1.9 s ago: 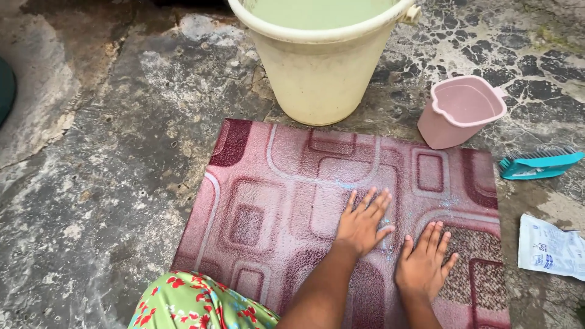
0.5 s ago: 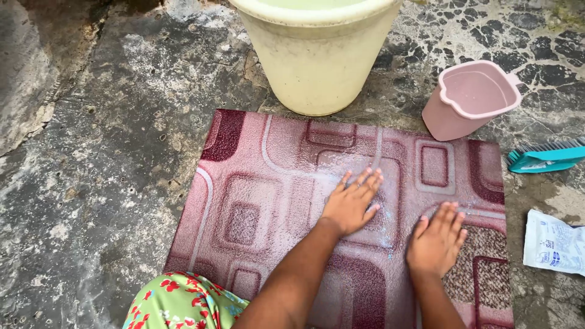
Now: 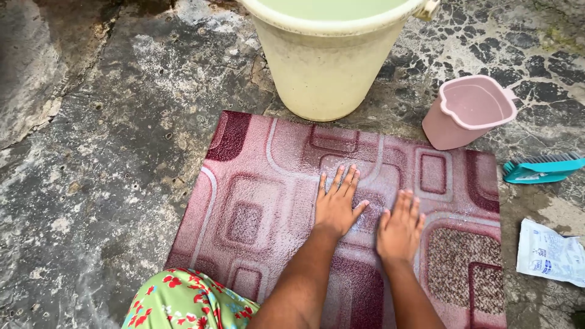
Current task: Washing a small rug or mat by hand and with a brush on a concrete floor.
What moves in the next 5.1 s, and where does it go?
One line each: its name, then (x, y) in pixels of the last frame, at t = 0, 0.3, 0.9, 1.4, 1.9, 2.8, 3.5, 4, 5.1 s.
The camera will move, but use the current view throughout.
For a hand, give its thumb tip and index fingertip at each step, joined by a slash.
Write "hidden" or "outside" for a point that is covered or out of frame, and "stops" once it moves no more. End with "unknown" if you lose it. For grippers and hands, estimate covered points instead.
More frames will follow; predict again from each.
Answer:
left hand: (369, 202)/(357, 170) (371, 203)/(362, 171) (365, 198)/(360, 169) (362, 197)/(359, 170) stops
right hand: (391, 210)/(413, 193) (416, 206)/(438, 191) (406, 220)/(427, 202) (423, 197)/(446, 184) (421, 183)/(440, 168) (386, 163)/(401, 144) (426, 166)/(447, 154) (436, 184)/(451, 168) (386, 176)/(393, 157)

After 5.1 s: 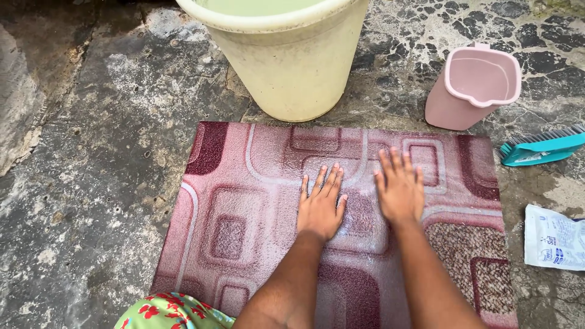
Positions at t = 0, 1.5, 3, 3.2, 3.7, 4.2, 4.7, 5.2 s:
left hand: (346, 196)/(341, 169) (346, 194)/(341, 166) (339, 163)/(336, 134) (320, 167)/(315, 139) (297, 184)/(281, 156) (329, 183)/(338, 160) (306, 184)/(297, 157) (307, 237)/(302, 208)
right hand: (376, 172)/(382, 150) (455, 184)/(472, 168) (352, 180)/(367, 158) (354, 179)/(369, 157) (356, 178)/(370, 156) (357, 180)/(372, 159) (341, 192)/(353, 168) (344, 225)/(362, 202)

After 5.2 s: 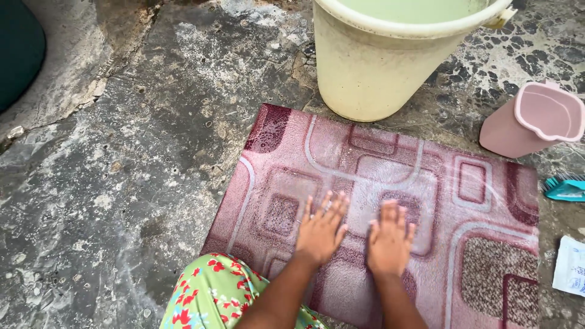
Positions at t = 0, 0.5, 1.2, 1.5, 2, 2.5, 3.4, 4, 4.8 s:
left hand: (347, 225)/(348, 198) (341, 198)/(341, 172) (305, 197)/(288, 172) (338, 193)/(333, 168) (404, 228)/(408, 201) (360, 211)/(357, 183) (320, 194)/(314, 167) (341, 197)/(337, 171) (312, 187)/(308, 165)
right hand: (380, 221)/(401, 203) (361, 202)/(372, 181) (387, 241)/(393, 218) (334, 243)/(341, 220) (414, 223)/(422, 200) (383, 232)/(384, 209) (392, 222)/(399, 201) (373, 205)/(382, 187) (324, 184)/(328, 163)

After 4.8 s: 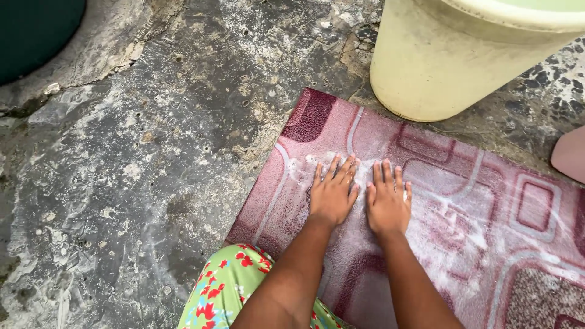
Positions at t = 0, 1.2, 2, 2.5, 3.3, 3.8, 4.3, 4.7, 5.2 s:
left hand: (357, 186)/(355, 162) (360, 140)/(359, 121) (360, 143)/(362, 119) (373, 239)/(380, 212) (377, 210)/(375, 181) (449, 216)/(446, 187) (469, 240)/(483, 210) (404, 184)/(407, 156) (440, 194)/(443, 164)
right hand: (369, 185)/(377, 162) (364, 137)/(368, 118) (375, 188)/(380, 165) (428, 259)/(449, 240) (514, 293)/(540, 279) (531, 280)/(562, 274) (522, 277)/(560, 273) (528, 286)/(561, 280) (509, 246)/(536, 232)

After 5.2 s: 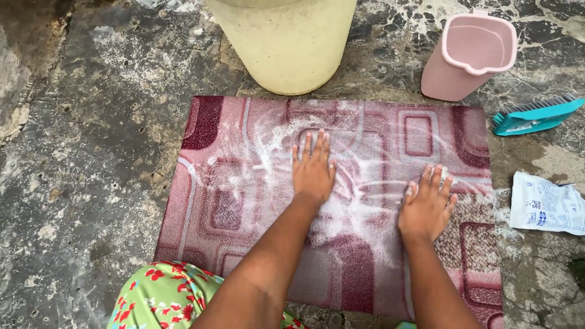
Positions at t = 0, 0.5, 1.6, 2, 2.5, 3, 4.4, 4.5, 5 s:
left hand: (336, 160)/(330, 134) (366, 153)/(364, 128) (376, 148)/(367, 121) (334, 178)/(321, 149) (268, 187)/(253, 163) (274, 202)/(261, 177) (271, 171)/(263, 148) stops
right hand: (407, 184)/(423, 164) (411, 164)/(431, 146) (426, 148)/(438, 128) (404, 191)/(418, 170) (374, 207)/(387, 185) (339, 205)/(354, 185) (293, 144)/(297, 124) (284, 143)/(286, 122) (258, 121)/(259, 102)

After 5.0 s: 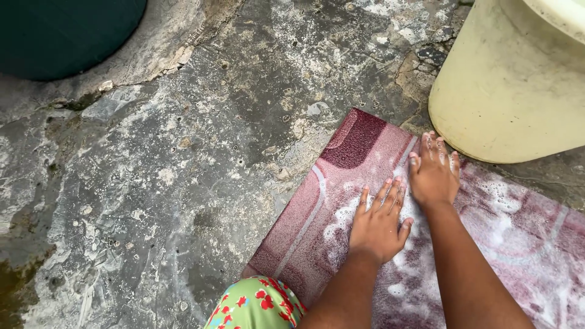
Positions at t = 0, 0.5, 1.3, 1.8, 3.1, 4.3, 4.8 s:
left hand: (410, 221)/(401, 189) (408, 217)/(390, 183) (400, 217)/(387, 183) (363, 247)/(342, 214) (410, 305)/(407, 260) (413, 305)/(411, 264) (419, 299)/(421, 258)
right hand: (407, 155)/(416, 134) (424, 170)/(432, 148) (402, 240)/(416, 217) (391, 270)/(409, 248) (410, 316)/(425, 291) (416, 320)/(430, 292) (424, 308)/(436, 280)

